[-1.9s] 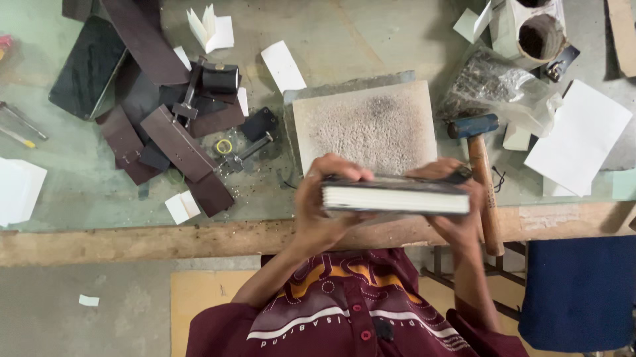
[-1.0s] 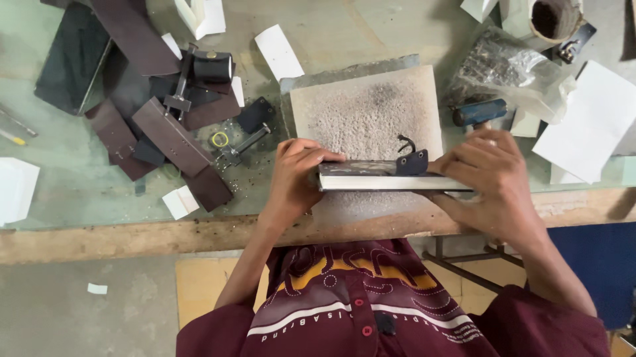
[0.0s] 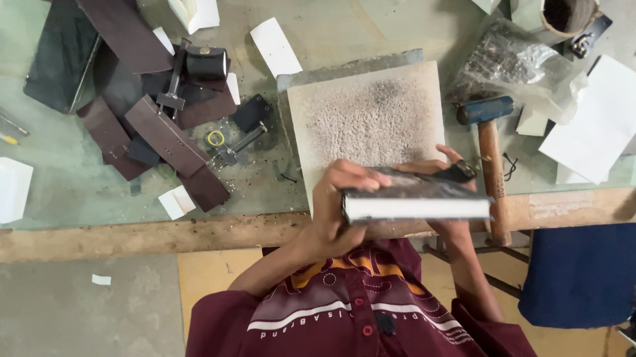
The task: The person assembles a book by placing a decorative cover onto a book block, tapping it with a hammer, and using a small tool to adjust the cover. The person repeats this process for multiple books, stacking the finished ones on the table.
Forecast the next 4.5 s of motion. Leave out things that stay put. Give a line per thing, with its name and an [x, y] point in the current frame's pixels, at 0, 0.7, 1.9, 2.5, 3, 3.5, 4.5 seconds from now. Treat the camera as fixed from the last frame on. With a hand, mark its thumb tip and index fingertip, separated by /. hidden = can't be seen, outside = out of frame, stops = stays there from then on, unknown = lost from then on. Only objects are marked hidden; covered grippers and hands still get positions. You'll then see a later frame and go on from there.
black book with clock cover: [415, 196] [395, 195] [420, 204] [403, 201] [399, 204] [397, 193] [370, 203]
left hand: [385, 204]/[371, 183] [341, 200]/[336, 174] [380, 217]/[371, 196] [365, 217]/[366, 194] [357, 223]/[355, 196] [330, 205]/[304, 162] [327, 214]/[324, 188]
right hand: [411, 188]/[421, 161] [443, 200]/[456, 188] [404, 186]/[400, 168] [395, 192]/[395, 168] [391, 194]/[389, 171] [449, 197]/[462, 181] [411, 201]/[415, 181]

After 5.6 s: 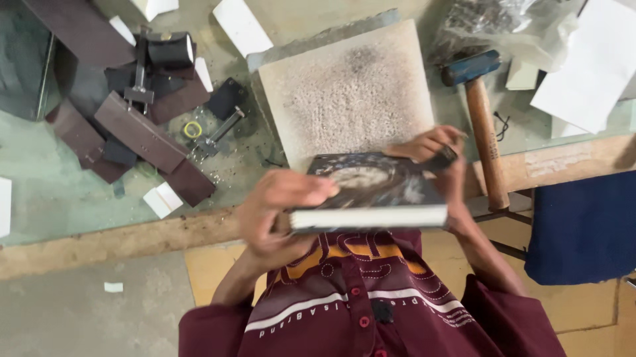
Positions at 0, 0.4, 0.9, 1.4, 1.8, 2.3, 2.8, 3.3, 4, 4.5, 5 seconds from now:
black book with clock cover: [368, 190] [375, 169] [369, 174] [352, 149] [340, 136] [335, 145] [332, 146] stops
left hand: [331, 215]/[316, 199] [318, 172]/[287, 152] [308, 170]/[307, 157] [300, 137]/[277, 91] [306, 106]/[285, 67] [306, 115]/[286, 75] [356, 171]/[360, 147] [357, 162]/[359, 143] [359, 164]/[356, 150] [355, 162]/[350, 156] [355, 164]/[349, 156]
right hand: [399, 172]/[404, 144] [450, 174]/[448, 165] [443, 188]/[441, 171] [402, 201]/[432, 178] [376, 188]/[405, 186] [371, 195]/[400, 197] [394, 176]/[405, 159] [392, 160]/[395, 140] [370, 192]/[373, 157] [368, 194]/[374, 155] [354, 199]/[369, 157]

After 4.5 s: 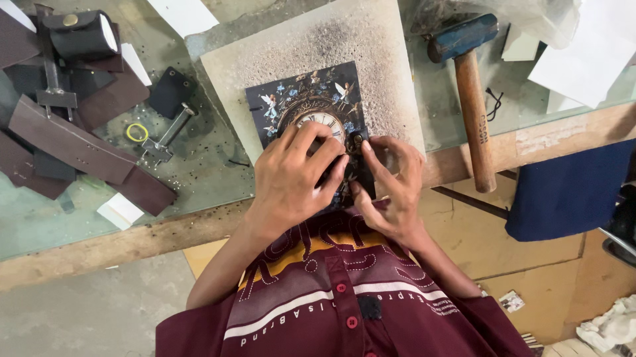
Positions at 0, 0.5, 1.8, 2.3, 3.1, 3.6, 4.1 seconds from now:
thin white pen refill with yellow band: hidden hidden hidden [432, 100] [413, 156] [408, 157] [418, 157]
left hand: [344, 158]/[337, 152] [344, 160]/[337, 152] [349, 161]/[336, 154] [349, 161]/[337, 154] [346, 168]/[337, 156] stops
right hand: [359, 187]/[366, 145] [344, 194]/[360, 148] [434, 116]/[448, 101] [450, 117]/[450, 109] [390, 149]/[410, 145] [384, 147]/[405, 147] [393, 150]/[413, 149]

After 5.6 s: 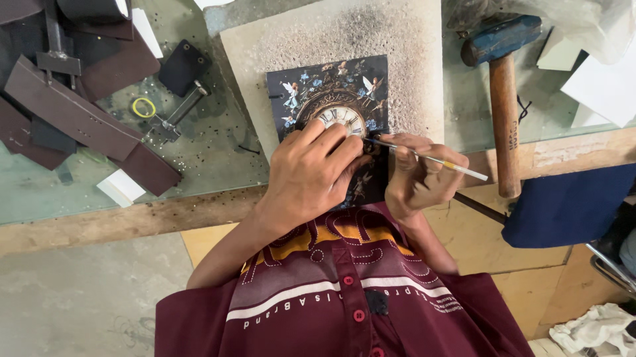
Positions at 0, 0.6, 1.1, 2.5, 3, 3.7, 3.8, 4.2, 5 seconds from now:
black book with clock cover: [331, 132] [331, 133] [332, 132] [332, 127] [315, 139] outside outside outside outside
thin white pen refill with yellow band: [427, 158] [428, 162] [427, 163] [456, 90] hidden hidden hidden hidden hidden
T-shaped metal punch: [181, 111] [181, 111] [181, 111] [181, 111] [181, 111] [181, 111] [181, 111] [194, 102] [331, 24]
left hand: [362, 162]/[357, 148] [357, 164]/[358, 147] [357, 165]/[358, 148] [386, 199]/[383, 153] [275, 207]/[258, 170] [305, 85]/[371, 80] [295, 85]/[363, 70] [199, 120]/[179, 97] [334, 32]/outside
right hand: [405, 143]/[426, 149] [406, 150]/[429, 152] [406, 150]/[428, 153] [459, 110]/[468, 100] [476, 116]/[485, 110] [467, 125]/[509, 89] [435, 110]/[461, 78] [411, 101]/[415, 71] [399, 98]/[406, 68]

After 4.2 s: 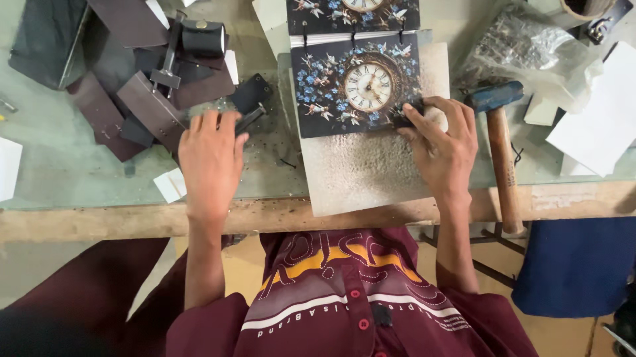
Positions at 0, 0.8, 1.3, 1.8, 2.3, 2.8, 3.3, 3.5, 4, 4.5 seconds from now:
black book with clock cover: [356, 45] [346, 49] [345, 44] [343, 44] [343, 46] [342, 51] [343, 56] [344, 56] [340, 58] [341, 63]
T-shaped metal punch: [246, 120] [349, 64] [292, 75] [281, 81] [288, 77] [333, 64] [326, 57] [310, 52] [343, 68] [346, 68]
left hand: [244, 138]/[234, 120] [350, 74]/[358, 52] [307, 96]/[296, 80] [280, 82]/[281, 68] [290, 81]/[285, 52] [341, 68]/[349, 45] [325, 60]/[332, 41] [307, 54]/[311, 31] [348, 77]/[354, 53] [352, 75]/[354, 55]
right hand: [406, 131]/[407, 106] [397, 130]/[401, 106] [392, 130]/[399, 106] stops

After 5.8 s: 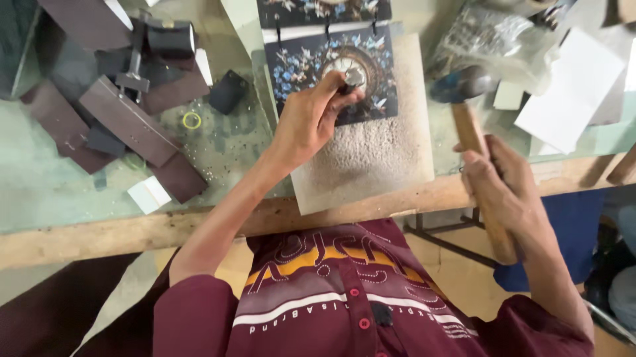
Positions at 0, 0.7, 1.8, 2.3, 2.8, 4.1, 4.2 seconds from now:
black book with clock cover: [330, 42] [330, 42] [330, 42] [350, 49] [436, 137] [388, 141] [380, 136]
blue-headed hammer with wooden handle: [480, 159] [550, 130] [474, 138] [490, 159] stops
T-shaped metal punch: [351, 82] [365, 93] [320, 111] [246, 112] [218, 134] stops
left hand: [344, 97]/[349, 82] [357, 105]/[359, 90] [337, 114]/[343, 111] [252, 118]/[240, 108] [328, 169]/[333, 118] [365, 167]/[340, 122] [360, 168]/[330, 119]
right hand: [473, 154]/[459, 152] [466, 166]/[451, 153] [455, 137]/[486, 120] [357, 138]/[350, 98] [449, 135]/[440, 139] [441, 183]/[454, 164] [432, 189]/[441, 150]

